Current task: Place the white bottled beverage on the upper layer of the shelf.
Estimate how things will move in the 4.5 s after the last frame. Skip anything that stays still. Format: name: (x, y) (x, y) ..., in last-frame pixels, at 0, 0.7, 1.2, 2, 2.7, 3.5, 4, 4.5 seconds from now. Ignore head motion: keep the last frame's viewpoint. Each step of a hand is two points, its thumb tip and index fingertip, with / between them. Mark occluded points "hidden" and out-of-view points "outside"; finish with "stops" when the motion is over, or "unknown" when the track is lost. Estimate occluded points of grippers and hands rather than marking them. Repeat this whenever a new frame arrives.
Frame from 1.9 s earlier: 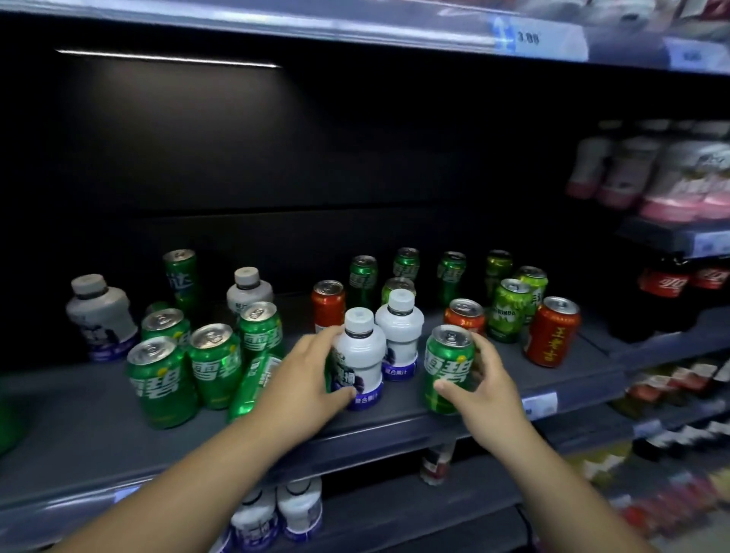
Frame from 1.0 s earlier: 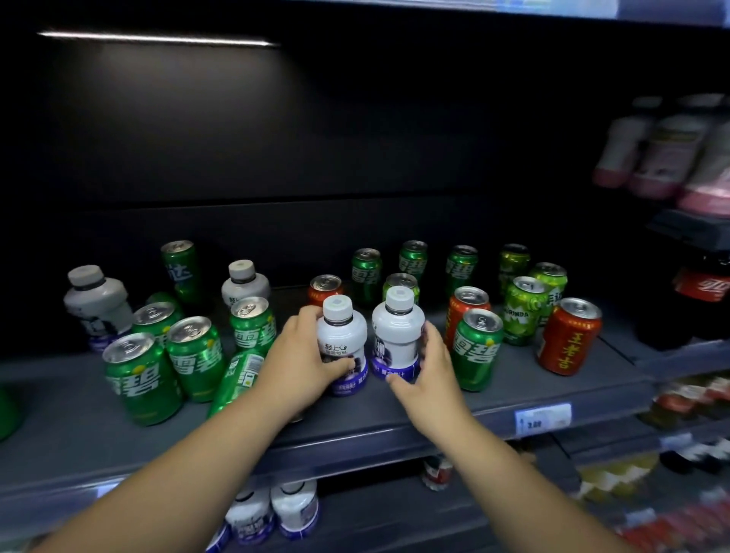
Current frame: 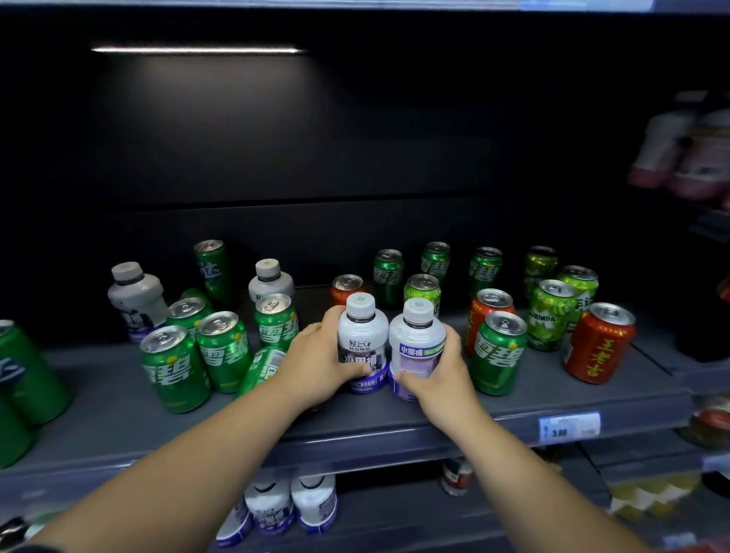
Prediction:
white bottle with purple label: (363, 343) (166, 249) outside outside outside outside outside outside
white bottle with purple label: (416, 348) (306, 243) outside outside outside outside outside outside
left hand: (370, 366)/(351, 306) (152, 307)/(107, 154) unknown
right hand: (394, 377)/(427, 325) (233, 296)/(309, 186) unknown

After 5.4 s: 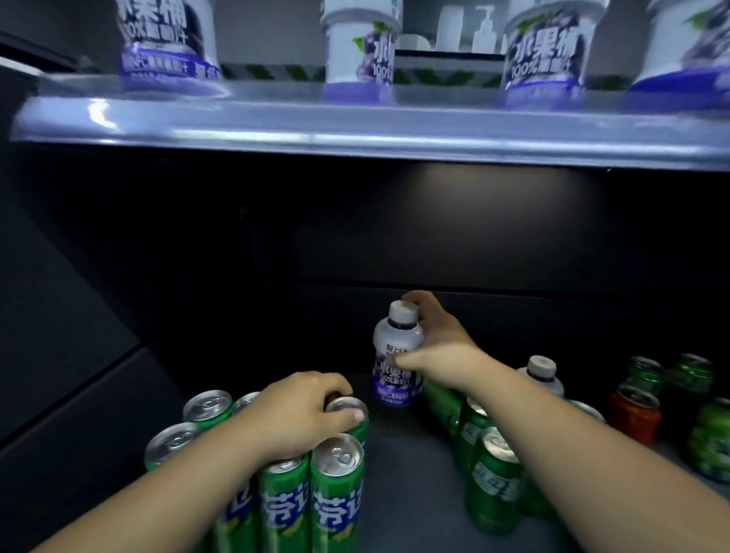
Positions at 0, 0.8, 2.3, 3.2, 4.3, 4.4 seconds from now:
white bottle with purple label: (398, 355) (615, 252) outside hidden hidden hidden
green Sprite can: (613, 523) (613, 523) (613, 523) (613, 523) (728, 525) outside
green Sprite can: (661, 508) (661, 508) (661, 508) (686, 517) outside outside
left hand: (366, 413)/(350, 402) (440, 245)/(405, 204) (405, 239)/(410, 215) (573, 540)/(567, 493) outside/(719, 474) outside
right hand: (390, 362)/(400, 307) (586, 273)/(587, 57) (533, 131)/(548, 62) outside/(645, 505) outside outside

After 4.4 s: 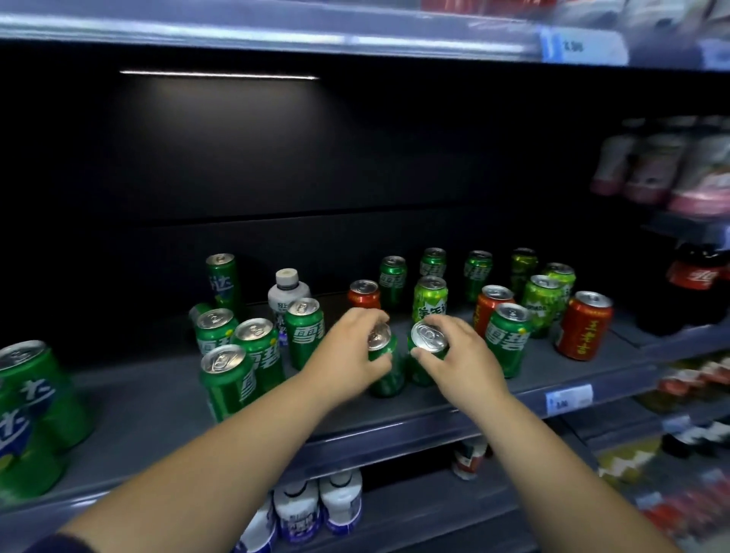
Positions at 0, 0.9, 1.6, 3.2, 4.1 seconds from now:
green Sprite can: (425, 353) (442, 348) stops
tall green Fanta can: (198, 312) (198, 312) (198, 312) (122, 313) (86, 380)
tall green Fanta can: (222, 282) (222, 282) (221, 278) (207, 261) (186, 388)
left hand: (391, 357)/(390, 317) (285, 312)/(291, 285) (149, 292)/(167, 272) (98, 314)/(128, 285) (105, 358)/(91, 335)
right hand: (414, 347)/(422, 320) (337, 315)/(345, 277) (203, 286)/(206, 253) (180, 237)/(187, 210) (145, 373)/(144, 327)

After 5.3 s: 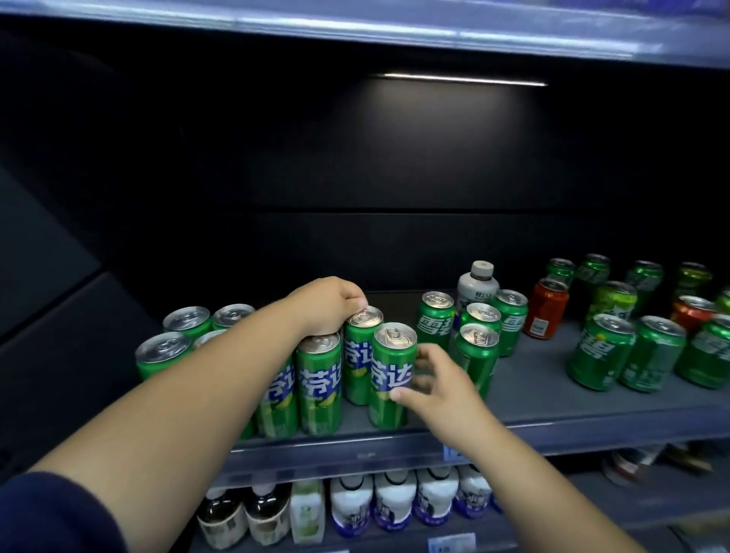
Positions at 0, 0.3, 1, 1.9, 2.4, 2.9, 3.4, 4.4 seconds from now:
white bottle with purple label: (478, 288) (478, 288) (478, 288) (478, 288) (478, 288) (476, 286) (475, 283) (559, 168)
tall green Fanta can: (360, 356) (358, 334) (362, 314) (362, 315) (365, 315) hidden hidden hidden
tall green Fanta can: (391, 376) (374, 379) (365, 380) (363, 379) (361, 379) (358, 399) stops
left hand: (365, 299)/(367, 313) (364, 298)/(365, 313) (366, 347)/(368, 311) (363, 349)/(367, 314) (366, 339)/(365, 314) (437, 312)/(424, 290) (472, 304)/(463, 283) (565, 216)/(497, 144)
right hand: (387, 395)/(400, 352) (379, 395)/(382, 354) (348, 406)/(385, 334) (334, 418)/(377, 328) (335, 421)/(378, 330) (468, 296)/(474, 270) (468, 303)/(474, 264) (580, 195)/(579, 105)

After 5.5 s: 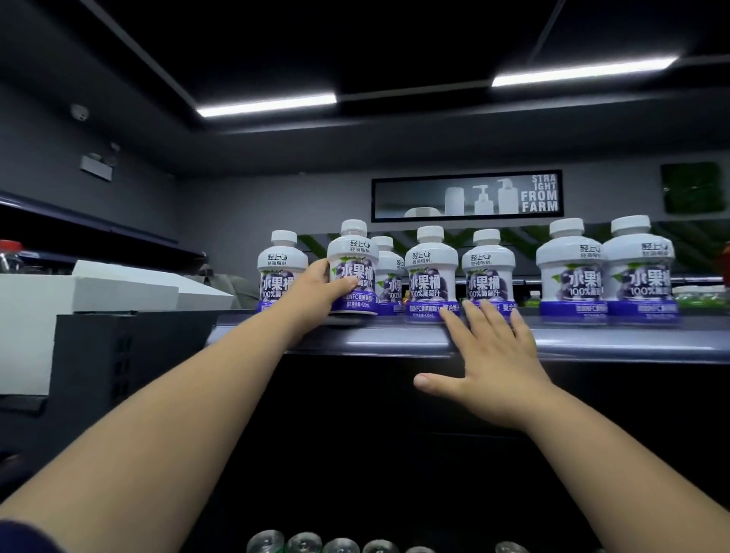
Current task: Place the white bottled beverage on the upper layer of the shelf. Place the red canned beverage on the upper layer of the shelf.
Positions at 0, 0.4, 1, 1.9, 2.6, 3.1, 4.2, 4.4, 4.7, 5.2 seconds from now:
white bottle with purple label: (352, 269) (355, 275) (379, 283) hidden hidden hidden hidden hidden hidden hidden
left hand: (362, 279)/(350, 272) (339, 298)/(342, 288) outside outside outside/(682, 544) outside outside outside outside outside
right hand: (417, 370)/(441, 301) (415, 380)/(441, 302) outside outside outside outside outside outside outside outside

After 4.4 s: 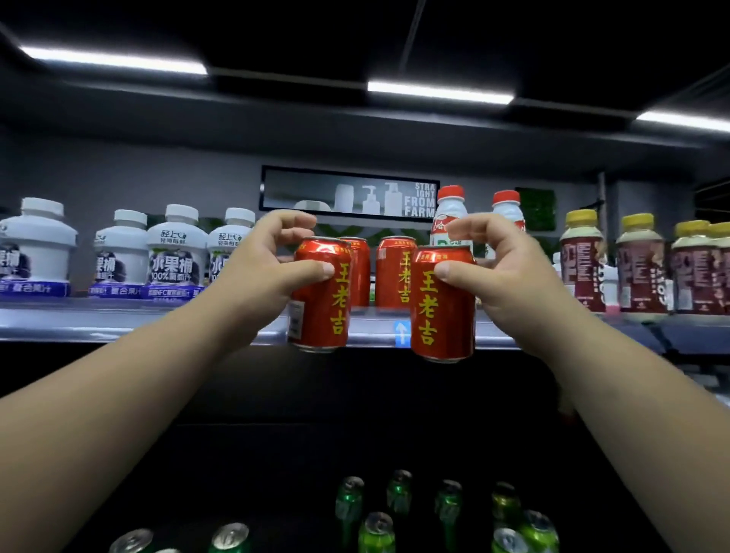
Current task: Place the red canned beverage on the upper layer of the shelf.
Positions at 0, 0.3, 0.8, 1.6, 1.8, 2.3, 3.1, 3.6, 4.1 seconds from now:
red can with yellow characters: (321, 294) (319, 259) (309, 260) (309, 272) (309, 272) hidden hidden hidden hidden
red can with yellow characters: (443, 303) (425, 262) (385, 265) (384, 275) (384, 275) hidden hidden hidden hidden
left hand: (328, 262)/(317, 217) (326, 227)/(313, 191) (316, 229)/(311, 202) (331, 310)/(335, 269) (362, 434)/(371, 396) outside outside outside outside
right hand: (436, 262)/(447, 226) (419, 223)/(432, 197) (377, 231)/(387, 211) (390, 305)/(399, 272) (399, 403)/(398, 373) outside outside outside outside

